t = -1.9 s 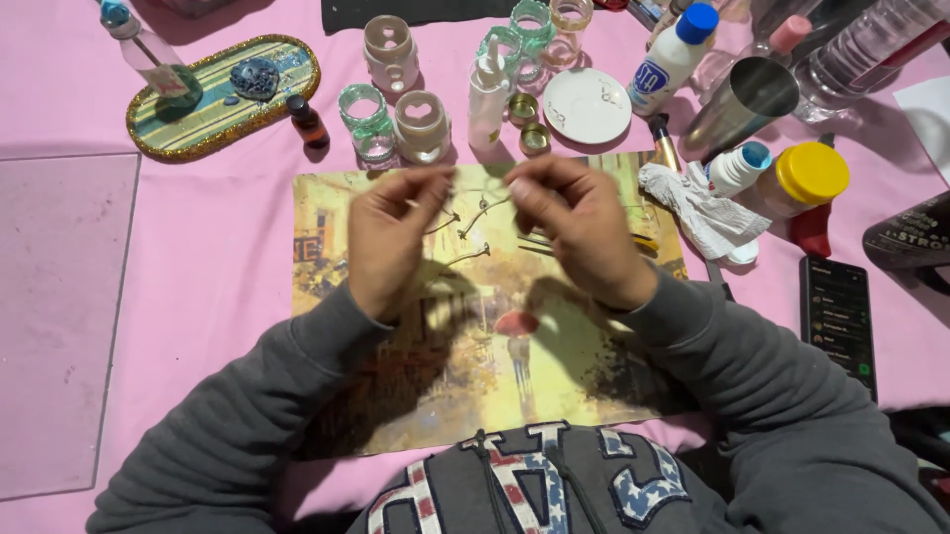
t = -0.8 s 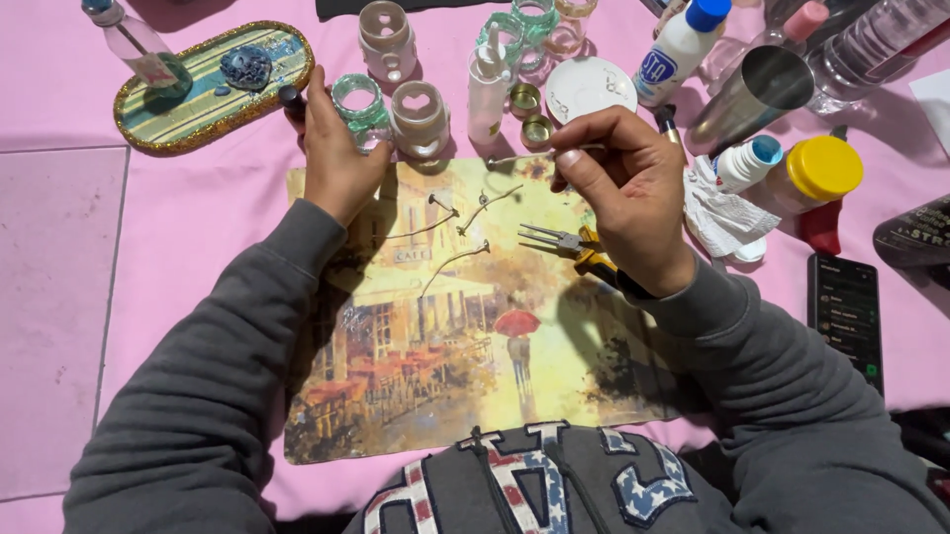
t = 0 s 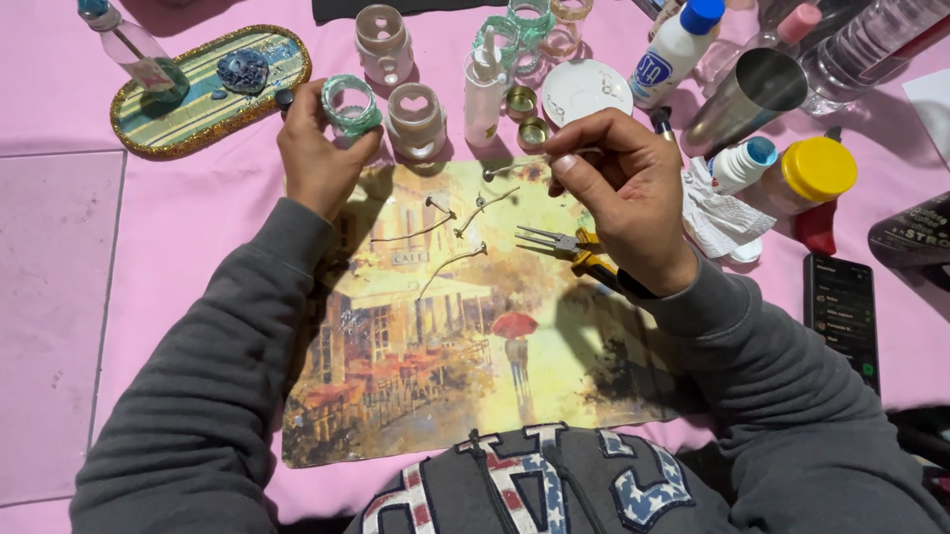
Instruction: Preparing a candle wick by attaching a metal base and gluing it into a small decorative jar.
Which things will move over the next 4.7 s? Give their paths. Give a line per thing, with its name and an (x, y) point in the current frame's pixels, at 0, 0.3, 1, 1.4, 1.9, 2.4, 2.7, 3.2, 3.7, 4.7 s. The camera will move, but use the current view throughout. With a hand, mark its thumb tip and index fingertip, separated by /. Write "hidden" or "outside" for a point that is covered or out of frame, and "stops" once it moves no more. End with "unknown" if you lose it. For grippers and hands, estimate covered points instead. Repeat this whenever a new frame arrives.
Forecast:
small glass jar with green trim: (352, 111) (424, 215) (490, 321) (492, 330) (492, 339) (489, 342) (489, 344) (491, 344) (492, 340) (516, 349)
candle wick with metal base: (527, 162) (542, 204) (505, 314) (503, 325) (494, 332) hidden hidden hidden hidden hidden
left hand: (374, 134)/(339, 87) (449, 257)/(417, 167) (503, 351)/(490, 290) (504, 358)/(491, 297) (507, 371)/(496, 301) (502, 376)/(498, 307) (503, 377)/(498, 310) (509, 378)/(499, 308) (514, 371)/(507, 308) (520, 348)/(527, 343)
right hand: (560, 168)/(554, 147) (590, 217)/(600, 175) (533, 320)/(521, 298) (531, 328)/(510, 318) (524, 345)/(505, 333) (517, 345)/(498, 339) (532, 352)/(500, 335) (530, 351)/(499, 335) (542, 361)/(505, 332) (568, 359)/(525, 329)

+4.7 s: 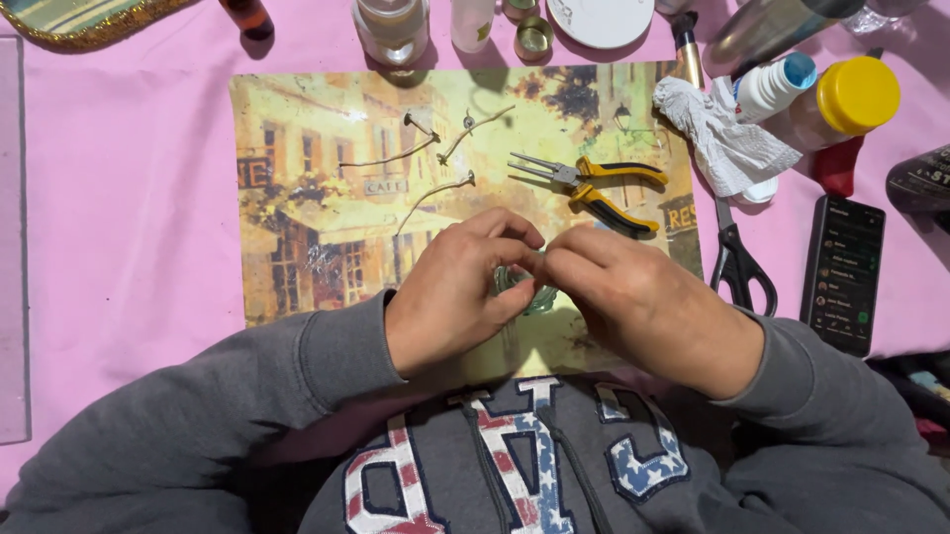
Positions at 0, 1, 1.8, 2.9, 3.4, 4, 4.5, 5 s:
small glass jar with green trim: (522, 289) (524, 263) (502, 213) (505, 212) (503, 214) stops
candle wick with metal base: hidden (538, 255) (517, 196) (527, 193) hidden hidden hidden hidden
black-handled scissors: (729, 242) (752, 287) (791, 150) (613, 184) (572, 183) (564, 196) (563, 204) (562, 208)
left hand: (526, 287)/(534, 282) (522, 262)/(531, 257) (509, 201)/(514, 195) (514, 201)/(517, 198) stops
right hand: (581, 303)/(536, 268) (753, 327)/(773, 306) (767, 258)/(818, 162) (583, 242)/(576, 175) (543, 215)/(538, 179) (543, 214)/(531, 198) (535, 225)/(535, 204) (537, 228)/(532, 203)

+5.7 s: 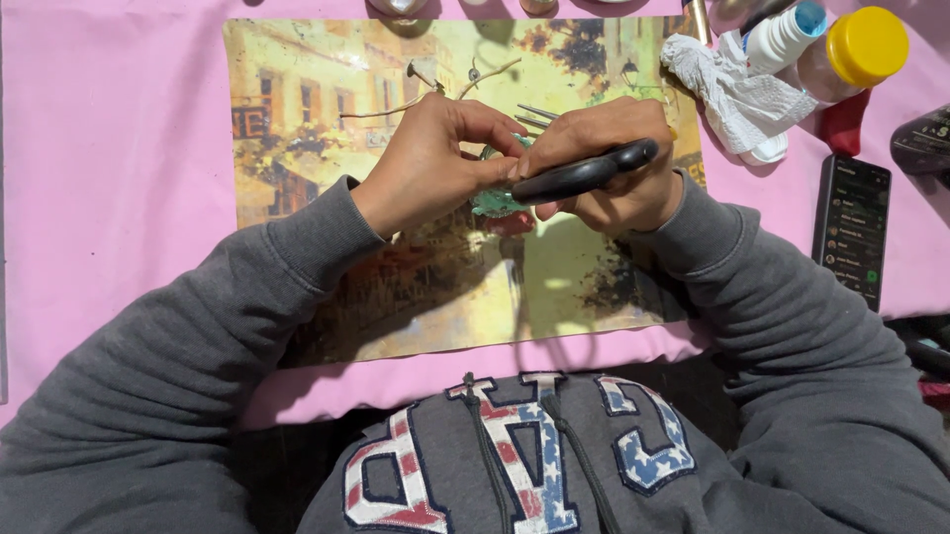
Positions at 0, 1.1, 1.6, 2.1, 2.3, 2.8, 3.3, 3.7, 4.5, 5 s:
right hand: (541, 193)/(528, 174) (532, 204)/(529, 174) (518, 211)/(526, 177) (534, 204)/(532, 176) (533, 201)/(533, 178) (526, 211)/(535, 178) (527, 214)/(530, 179) (528, 196)/(528, 175) stops

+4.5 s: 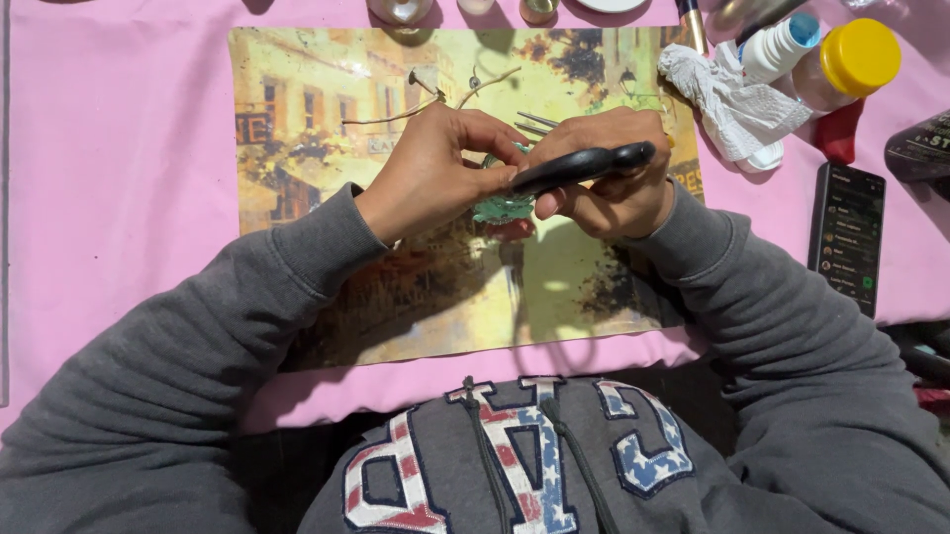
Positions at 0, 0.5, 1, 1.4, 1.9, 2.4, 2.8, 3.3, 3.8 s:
small glass jar with green trim: (502, 196) (502, 195) (501, 196) (503, 195) (508, 192) (505, 179) (417, 84) outside outside
candle wick with metal base: hidden hidden hidden hidden (538, 172) (515, 174) hidden hidden hidden
black-handled scissors: (560, 172) (559, 170) (556, 171) (559, 173) (758, 189) (875, 203) (839, 202) (776, 199) (735, 206)
left hand: (519, 177)/(517, 179) (520, 177)/(515, 180) (520, 179)/(518, 178) (517, 178)/(528, 168) (518, 183)/(521, 178) (513, 243)/(516, 100) (443, 120)/outside outside outside
right hand: (526, 199)/(527, 174) (528, 195)/(527, 176) (522, 199)/(526, 178) (531, 208)/(529, 188) (783, 242)/(748, 170) outside/(917, 171) (865, 184)/(839, 184) (775, 178)/(766, 188) (724, 187)/(735, 176)

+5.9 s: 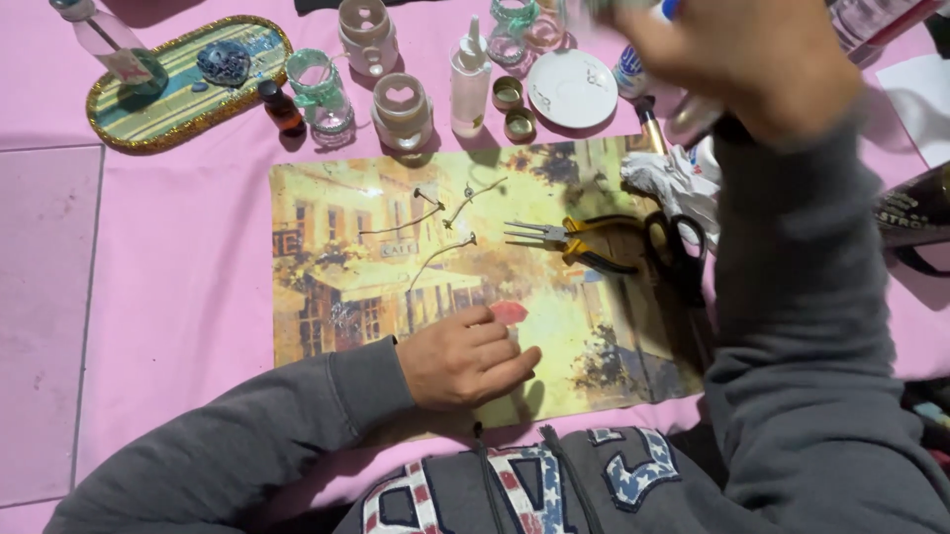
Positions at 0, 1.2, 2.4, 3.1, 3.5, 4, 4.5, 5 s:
small glass jar with green trim: (594, 12) (507, 286) stops
candle wick with metal base: (472, 196) (480, 191) (456, 282) (469, 288) (448, 274) (472, 311) (476, 320) (481, 318)
translucent glue bottle with nozzle: (471, 85) (471, 85) (471, 85) (473, 81) (626, 66) (746, 281) (741, 308) (750, 333)
left hand: (524, 364)/(535, 350) (443, 204)/(430, 199) (504, 293)/(492, 281) (512, 304)/(502, 298) (486, 283)/(497, 263) (507, 324)/(512, 310) (516, 333)/(526, 324) (520, 342)/(524, 328)
right hand: (617, 10)/(637, 8) (611, 231)/(611, 214) (873, 25)/(862, 44) (452, 110)/(464, 80) (634, 103)/(669, 28) (887, 339)/(743, 237) (886, 319)/(725, 326) (830, 326)/(699, 372)

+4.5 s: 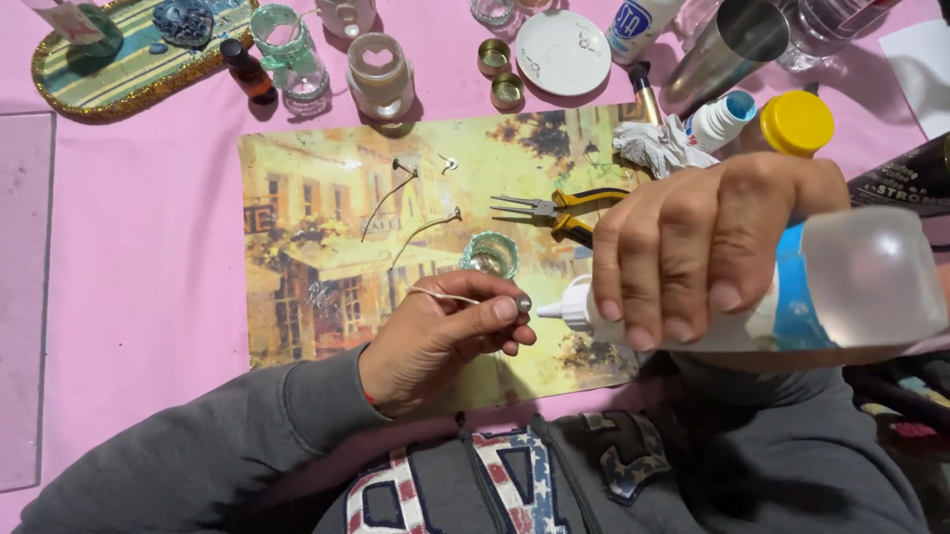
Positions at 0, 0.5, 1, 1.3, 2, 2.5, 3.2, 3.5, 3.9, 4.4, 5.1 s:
candle wick with metal base: (463, 298) (467, 296) (445, 291) (446, 297) (439, 312) (440, 306) (447, 298) (454, 296) (458, 294) (467, 304) (465, 304)
translucent glue bottle with nozzle: (764, 289) (780, 321) (579, 266) (574, 252) (554, 269) (538, 247) (798, 278) (783, 296) (767, 295) (752, 287) (736, 286)
left hand: (507, 311)/(517, 301) (511, 320)/(514, 306) (495, 317)/(487, 295) (497, 325)/(486, 300) (498, 347)/(474, 315) (496, 342)/(473, 281) (504, 319)/(510, 295) (507, 319)/(503, 295) (507, 318)/(498, 289) (515, 334)/(499, 285) (514, 334)/(493, 285)
right hand: (928, 300)/(736, 306) (884, 314)/(706, 358) (540, 317)/(540, 276) (539, 321)/(535, 270) (533, 334)/(525, 296) (517, 328)/(498, 265) (905, 376)/(769, 279) (832, 348)/(765, 291) (890, 310)/(739, 305) (919, 288)/(722, 303) (884, 295)/(709, 299)

